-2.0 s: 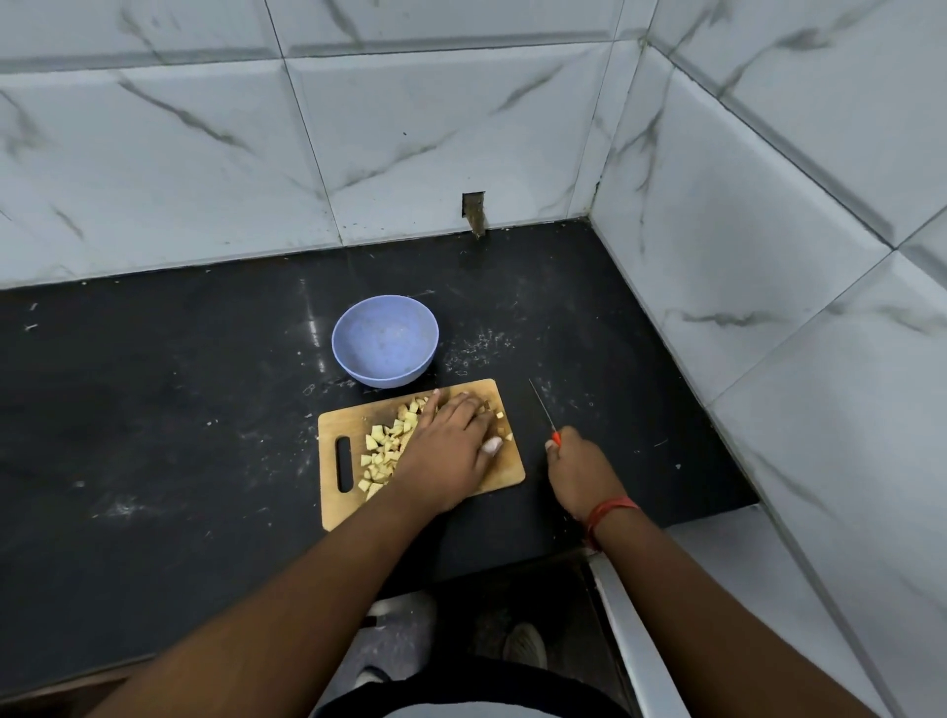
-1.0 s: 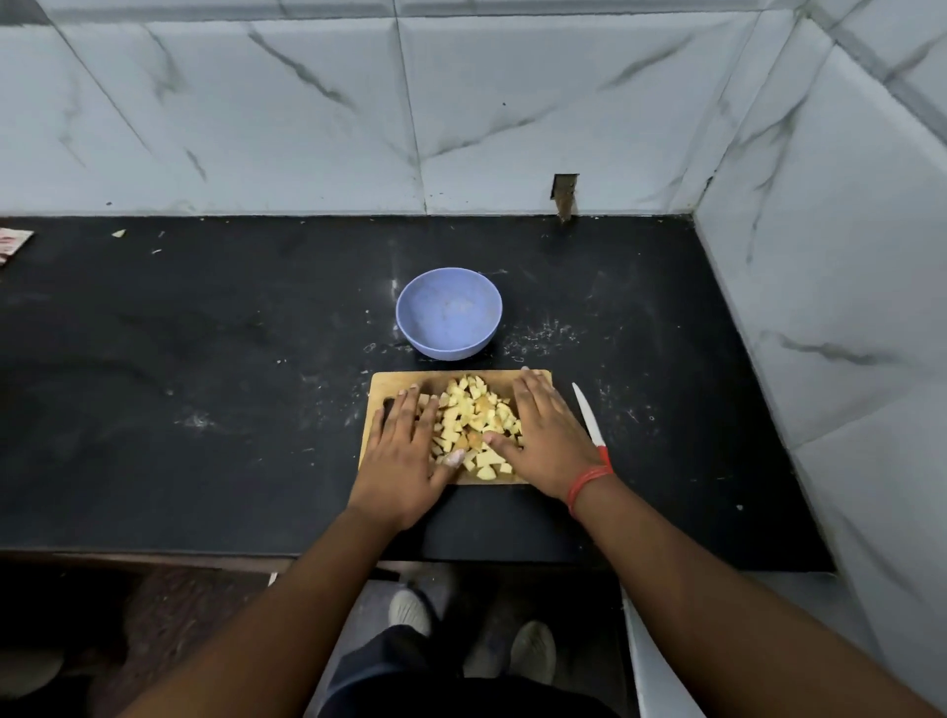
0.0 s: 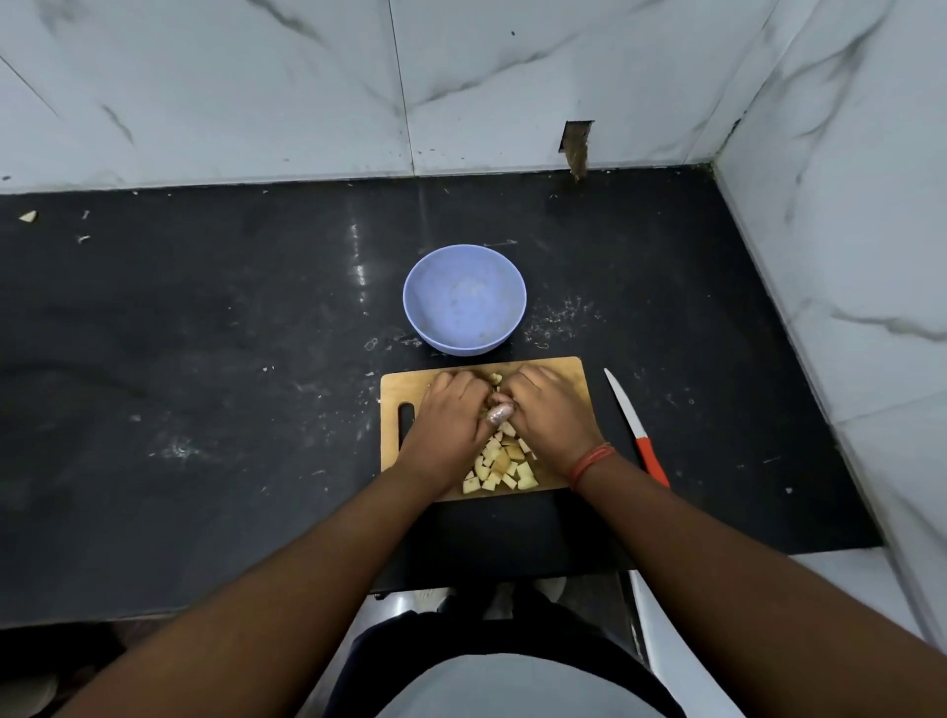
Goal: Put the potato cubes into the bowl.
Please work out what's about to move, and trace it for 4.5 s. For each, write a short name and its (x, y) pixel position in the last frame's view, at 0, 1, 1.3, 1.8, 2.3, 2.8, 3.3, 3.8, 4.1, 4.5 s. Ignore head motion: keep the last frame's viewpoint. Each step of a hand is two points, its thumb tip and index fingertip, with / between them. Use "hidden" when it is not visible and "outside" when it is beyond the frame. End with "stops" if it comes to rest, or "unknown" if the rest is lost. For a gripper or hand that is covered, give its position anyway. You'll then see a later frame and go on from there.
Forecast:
bunch of potato cubes: (499, 429) (469, 305) (497, 435) (497, 444) (497, 443) (493, 427) (492, 413) (488, 376) (461, 287) (488, 422)
left hand: (508, 400)/(488, 406) (460, 243)/(477, 272) (428, 243)/(450, 252) (502, 491)/(479, 396) (504, 485)/(482, 395) (503, 443)/(477, 409) (502, 410)/(473, 416) (487, 356)/(468, 376) (465, 248)/(449, 272) (433, 240)/(448, 260)
right hand: (497, 393)/(509, 399) (469, 230)/(461, 267) (492, 233)/(472, 249) (506, 482)/(496, 393) (505, 468)/(488, 387) (502, 427)/(490, 398) (504, 410)/(497, 388) (497, 375)/(492, 368) (468, 288)/(456, 288) (482, 259)/(470, 269)

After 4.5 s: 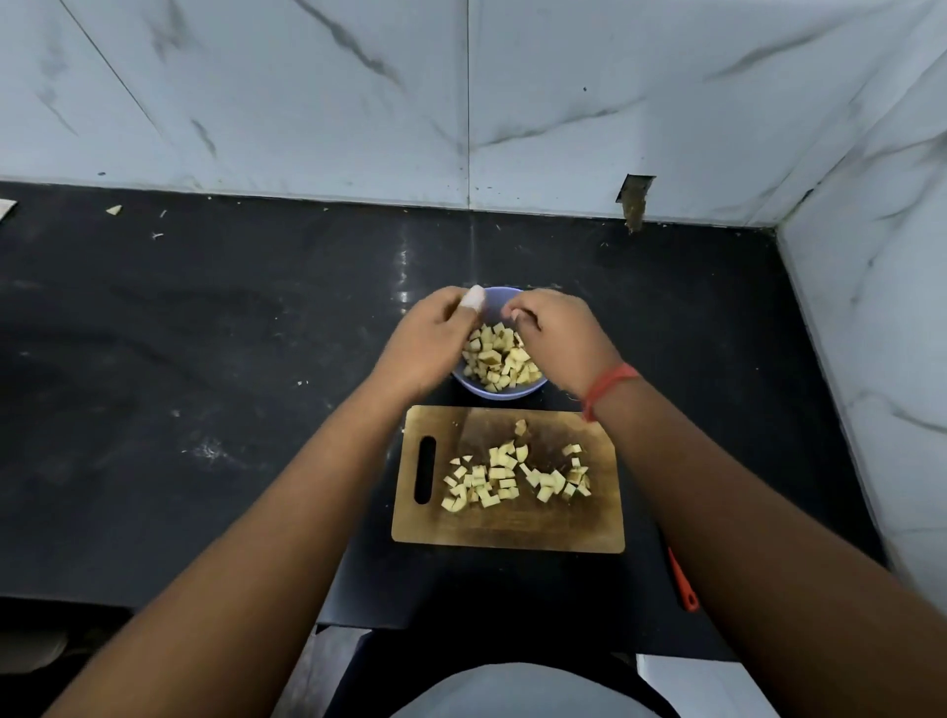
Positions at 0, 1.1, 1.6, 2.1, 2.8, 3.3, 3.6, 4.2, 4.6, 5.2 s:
bunch of potato cubes: (507, 474) (504, 475) (508, 460) (506, 341) (514, 480) (514, 481) (504, 480) (509, 467) (523, 429) (506, 483)
left hand: (477, 288)/(490, 307) (515, 483)/(485, 470) (506, 445)/(486, 465) (504, 276)/(504, 310) (445, 418)/(471, 438) (511, 505)/(499, 448) (512, 507)/(496, 465) (515, 456)/(491, 465) (486, 376)/(489, 419) (473, 305)/(496, 347)
right hand: (524, 310)/(510, 317) (512, 467)/(509, 457) (521, 452)/(523, 450) (515, 320)/(497, 324) (569, 318)/(561, 333) (549, 421)/(543, 397) (523, 496)/(516, 462) (518, 466)/(532, 469) (571, 361)/(571, 400) (528, 301)/(513, 308)

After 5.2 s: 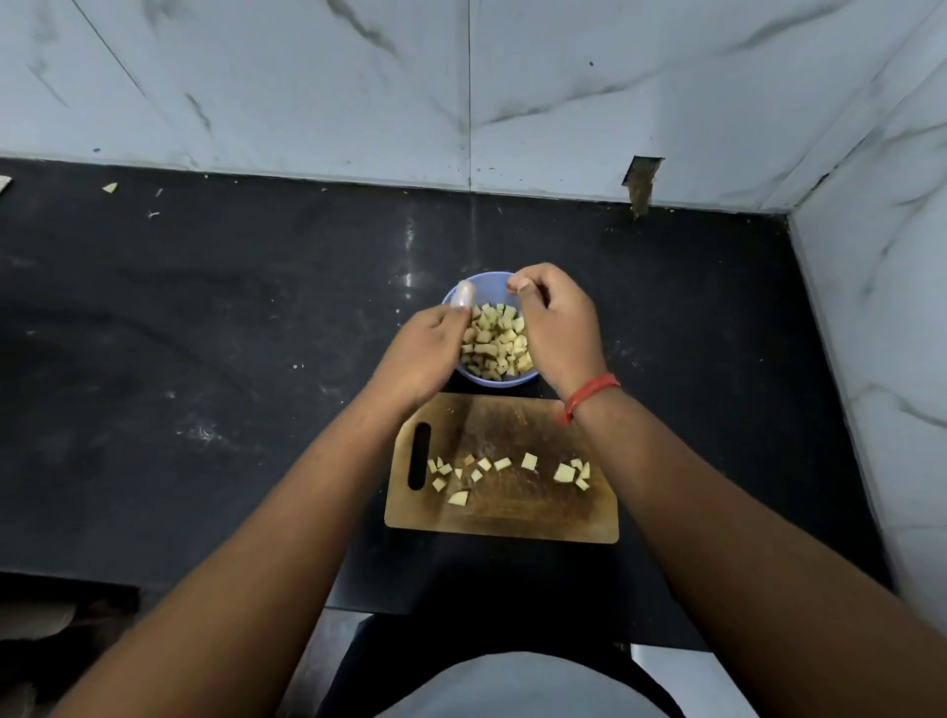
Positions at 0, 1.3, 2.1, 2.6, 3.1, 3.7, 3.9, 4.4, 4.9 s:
bunch of potato cubes: (499, 472) (518, 466) (496, 469) (509, 382) (518, 472) (513, 484) (510, 481) (513, 465) (508, 333)
left hand: (469, 290)/(492, 334) (494, 490)/(478, 443) (485, 480)/(466, 480) (494, 343)/(482, 358) (485, 451)/(480, 426) (487, 492)/(504, 468) (488, 491)/(501, 471) (494, 460)/(488, 460) (521, 314)/(509, 309)
right hand: (526, 286)/(510, 293) (558, 497)/(567, 438) (511, 473)/(501, 458) (535, 406)/(523, 407) (537, 435)/(529, 415) (523, 484)/(526, 481) (524, 478)/(525, 472) (524, 466)/(516, 465) (531, 308)/(516, 309)

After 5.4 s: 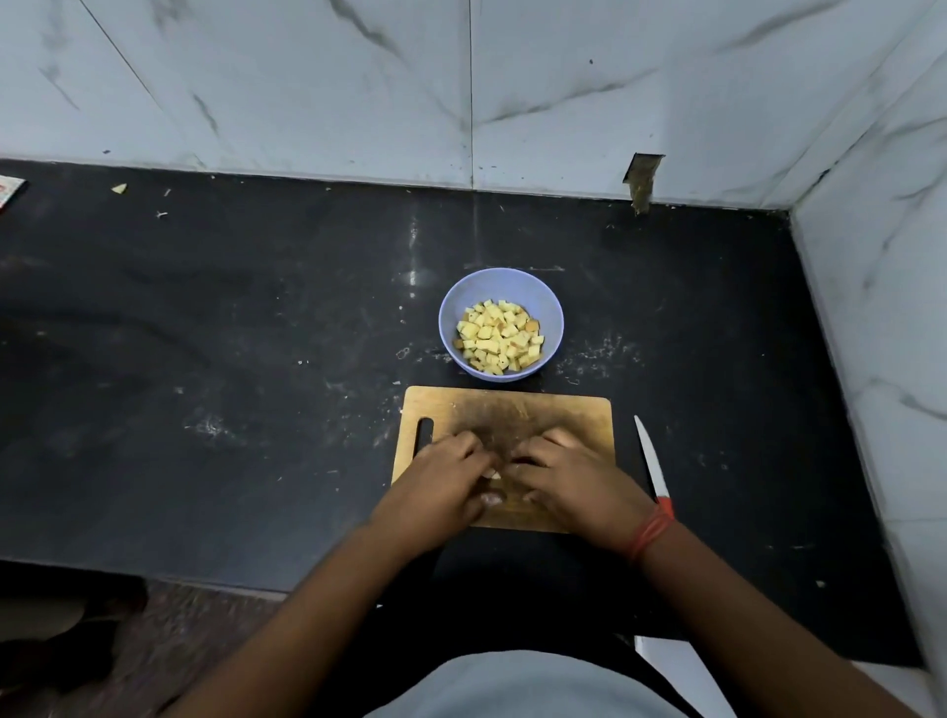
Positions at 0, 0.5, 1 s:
bunch of potato cubes: (499, 477) (506, 479) (501, 318)
left hand: (500, 497)/(494, 468) (490, 483)/(495, 467) (493, 321)/(491, 312)
right hand: (527, 494)/(505, 472) (529, 470)/(524, 473) (518, 309)/(500, 303)

